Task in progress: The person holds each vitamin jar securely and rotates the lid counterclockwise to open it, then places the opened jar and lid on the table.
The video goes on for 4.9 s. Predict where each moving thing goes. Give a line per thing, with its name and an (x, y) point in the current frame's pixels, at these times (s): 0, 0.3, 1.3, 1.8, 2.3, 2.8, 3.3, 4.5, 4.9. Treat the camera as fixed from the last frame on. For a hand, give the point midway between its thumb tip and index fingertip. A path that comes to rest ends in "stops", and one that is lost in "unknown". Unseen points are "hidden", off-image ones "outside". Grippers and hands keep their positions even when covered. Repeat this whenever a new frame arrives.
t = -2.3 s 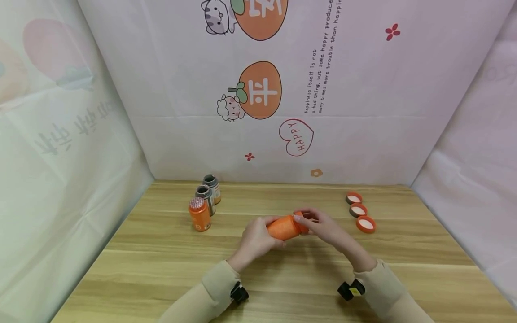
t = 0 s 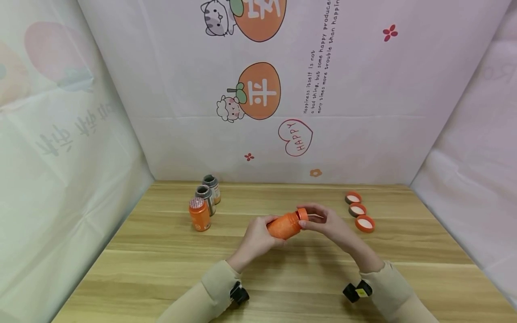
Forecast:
orange vitamin jar: (284, 226) (283, 226) (281, 224) (277, 224) (275, 223) (270, 223) (265, 223) (249, 225) (244, 223)
orange jar lid: (302, 217) (304, 217) (308, 222) (310, 225) (314, 225) (318, 227) (320, 229) (330, 233) (333, 234)
left hand: (291, 232) (291, 232) (288, 230) (284, 230) (281, 230) (277, 228) (273, 227) (257, 226) (253, 226)
right hand: (304, 215) (305, 215) (313, 220) (315, 224) (315, 225) (319, 226) (322, 227) (331, 231) (335, 231)

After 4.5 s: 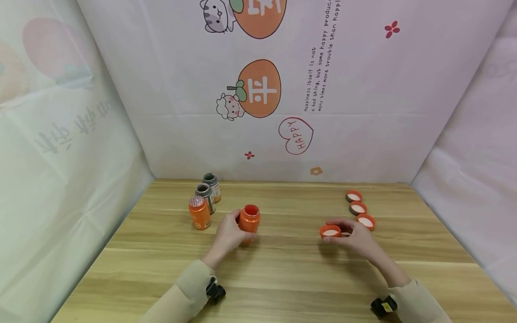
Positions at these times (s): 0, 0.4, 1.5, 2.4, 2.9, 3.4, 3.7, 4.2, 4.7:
orange vitamin jar: (249, 223) (244, 222) (228, 224) (216, 228) (207, 229) (201, 230) (198, 231) (194, 230) (193, 228)
orange jar lid: (330, 232) (333, 233) (350, 236) (367, 239) (371, 239) stops
left hand: (257, 225) (253, 225) (236, 225) (224, 229) (215, 230) (209, 232) (206, 233) (202, 232) (200, 233)
right hand: (331, 230) (335, 230) (351, 234) (369, 237) (374, 238) (377, 238) stops

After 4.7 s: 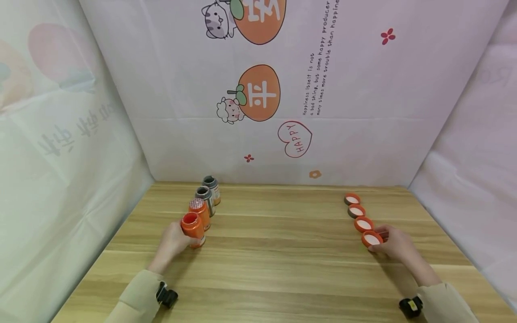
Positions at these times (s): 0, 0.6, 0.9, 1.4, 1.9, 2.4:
left hand: (200, 235) (199, 235) (197, 235) (196, 249) (211, 251) (224, 246)
right hand: (377, 240) (378, 240) (380, 240) (385, 248) (384, 260) (368, 252)

